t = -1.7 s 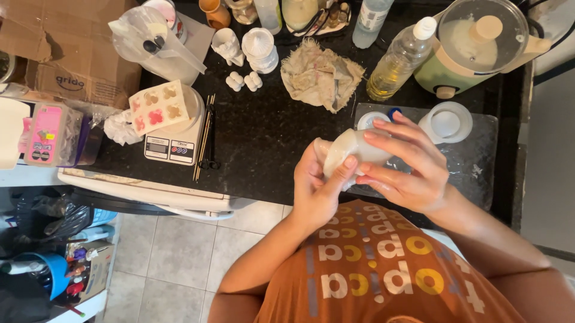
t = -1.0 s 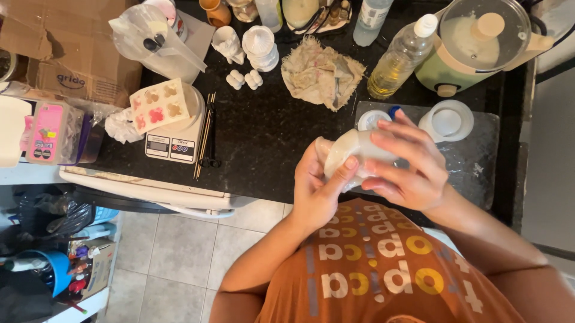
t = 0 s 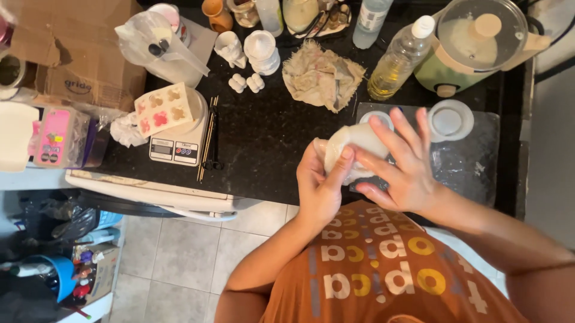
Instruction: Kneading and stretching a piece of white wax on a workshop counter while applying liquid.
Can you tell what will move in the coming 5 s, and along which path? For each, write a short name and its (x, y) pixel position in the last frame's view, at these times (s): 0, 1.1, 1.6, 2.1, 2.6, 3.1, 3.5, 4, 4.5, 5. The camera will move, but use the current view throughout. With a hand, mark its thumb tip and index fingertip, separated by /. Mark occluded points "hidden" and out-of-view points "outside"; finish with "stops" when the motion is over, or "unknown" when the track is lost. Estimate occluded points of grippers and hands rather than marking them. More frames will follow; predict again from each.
soft white silicone mold: (354, 150) (347, 134) (351, 141) (355, 121) (350, 126) (352, 113) (363, 133) (373, 131) (366, 120) (372, 125)
left hand: (345, 151)/(337, 157) (333, 136)/(324, 140) (338, 138)/(343, 127) (331, 147)/(324, 134) (345, 160)/(335, 131) (306, 178)/(332, 123) (293, 182)/(340, 129) (308, 172)/(351, 126) (296, 151)/(351, 117) (291, 149)/(350, 133)
right hand: (355, 189)/(348, 153) (371, 138)/(371, 114) (353, 163)/(360, 112) (387, 116)/(393, 85) (371, 130)/(372, 81) (345, 176)/(334, 144) (377, 193)/(356, 170) (369, 193)/(350, 166) (371, 184)/(355, 159) (357, 193)/(345, 160)

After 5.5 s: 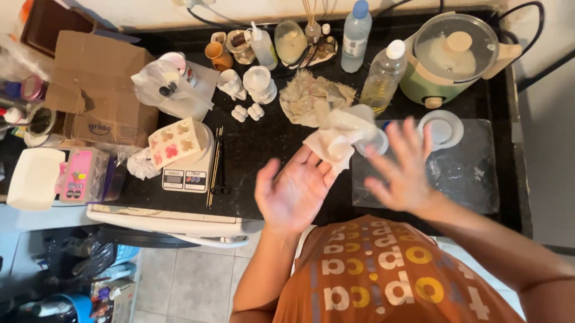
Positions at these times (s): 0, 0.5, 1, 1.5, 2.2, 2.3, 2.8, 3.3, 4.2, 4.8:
soft white silicone mold: (341, 136) (347, 159) (337, 147) (339, 158) (335, 153) (334, 157) (349, 150) (343, 157) (352, 162) (345, 161)
left hand: (271, 163)/(320, 134) (327, 165)/(327, 158) (340, 168)/(327, 151) (343, 156)/(333, 160) (318, 156)/(326, 151) (323, 162)/(330, 157) (325, 156)/(332, 151) (341, 157)/(336, 154) (337, 161)/(341, 165) (335, 173)/(336, 175)
right hand: (365, 179)/(362, 149) (360, 173)/(356, 152) (346, 165)/(345, 133) (340, 169)/(339, 147) (339, 170)/(335, 147) (333, 172)/(330, 140) (352, 167)/(360, 161) (344, 172)/(354, 153) (351, 170)/(351, 171) (361, 169)/(360, 166)

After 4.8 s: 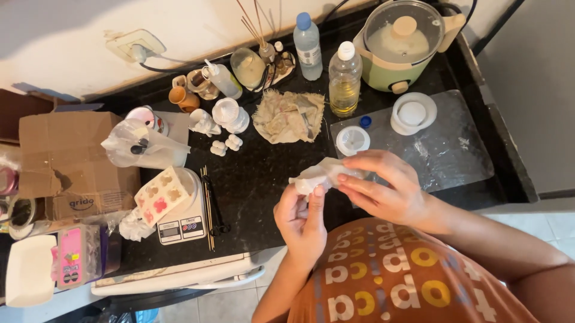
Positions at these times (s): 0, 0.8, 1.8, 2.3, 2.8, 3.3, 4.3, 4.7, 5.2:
soft white silicone mold: (324, 176) (323, 170) (332, 166) (331, 176) (333, 175) (333, 172) (317, 172) (300, 169) (308, 162)
left hand: (318, 190)/(320, 192) (309, 194)/(313, 198) (327, 198)/(327, 206) (332, 212)/(328, 210) (346, 216)/(343, 222) (344, 211)/(341, 211) (330, 181)/(293, 175) (305, 162)/(286, 175) (301, 162)/(293, 170)
right hand: (341, 180)/(338, 179) (341, 175)/(334, 163) (341, 166)/(330, 166) (354, 177)/(348, 177) (356, 182)/(344, 144) (343, 177)/(350, 177) (336, 186)/(334, 154) (314, 173)/(312, 148) (323, 166)/(310, 157)

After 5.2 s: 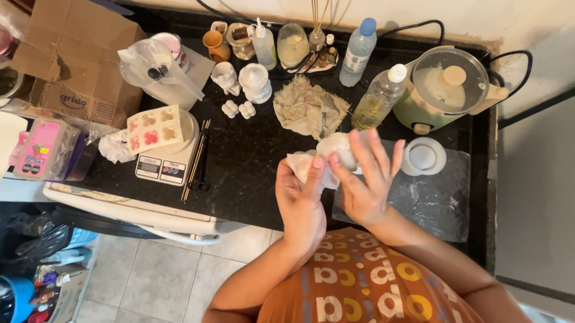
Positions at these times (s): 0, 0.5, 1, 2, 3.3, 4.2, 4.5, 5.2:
soft white silicone mold: (325, 160) (328, 157) (338, 155) (334, 133) (351, 147) (361, 157) (354, 154) (345, 151)
left hand: (319, 157)/(307, 161) (288, 174)/(297, 165) (286, 185)/(309, 159) (352, 264)/(351, 145) (318, 233)/(337, 167) (316, 235)/(341, 177) (314, 232)/(337, 177) (339, 263)/(351, 194)
right hand: (336, 169)/(329, 156) (337, 164)/(327, 150) (345, 186)/(330, 167) (347, 209)/(353, 121) (365, 203)/(344, 153) (376, 216)/(342, 175) (374, 215)/(337, 172) (383, 214)/(352, 169)

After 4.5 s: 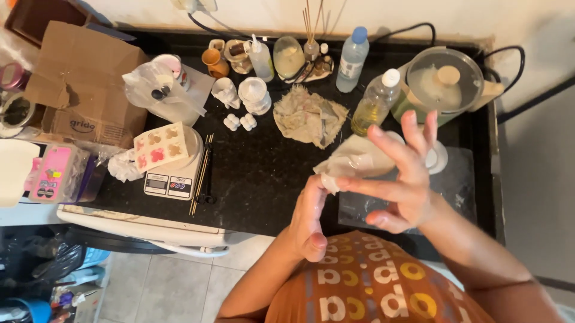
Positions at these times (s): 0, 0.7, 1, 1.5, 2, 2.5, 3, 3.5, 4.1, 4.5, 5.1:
soft white silicone mold: (354, 162) (346, 160) (353, 173) (334, 157) (338, 164) (343, 145) (349, 152) (341, 149) (337, 160) (328, 161) (353, 159)
left hand: (318, 240)/(339, 185) (344, 270)/(353, 201) (345, 292)/(357, 204) (327, 275)/(332, 186) (288, 242)/(324, 171) (256, 213)/(312, 163) (270, 193)/(330, 156) (265, 194)/(321, 151) (323, 184)/(311, 162) (335, 178)/(311, 149) (346, 182)/(323, 168)
right hand: (375, 221)/(339, 181) (385, 220)/(353, 177) (351, 242)/(334, 197) (366, 224)/(351, 186) (348, 202)/(342, 150) (323, 219)/(318, 164) (368, 205)/(356, 177) (341, 196)/(338, 154) (350, 178)/(361, 143) (336, 179)/(342, 161) (369, 167)/(381, 147)

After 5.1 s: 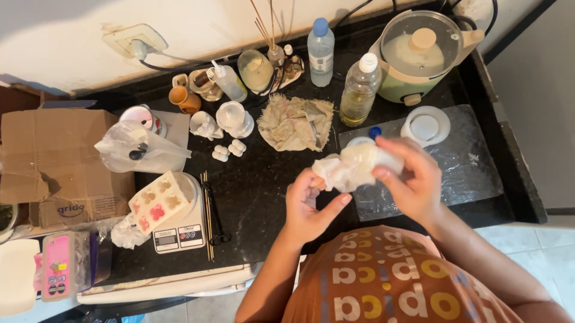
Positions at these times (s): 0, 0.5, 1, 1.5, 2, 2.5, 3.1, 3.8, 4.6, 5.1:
soft white silicone mold: (356, 167) (338, 148) (333, 150) (357, 153) (333, 164) (336, 166) (343, 167) (343, 171) (348, 172) (347, 174)
left hand: (358, 197)/(328, 189) (383, 226)/(360, 169) (346, 190)/(341, 177) (334, 171)/(343, 168) (344, 159)/(333, 153) (345, 162)/(340, 154) (353, 161)/(353, 165) (359, 169)/(357, 165) (348, 171)/(350, 182) (349, 172)/(347, 173)
right hand: (375, 168)/(380, 144) (342, 178)/(359, 158) (340, 171)/(342, 179) (333, 187)/(341, 189) (347, 184)/(350, 173) (361, 170)/(358, 158) (369, 165)/(361, 161) (364, 160)/(358, 160) (372, 174)/(359, 180) (368, 177)/(368, 182)

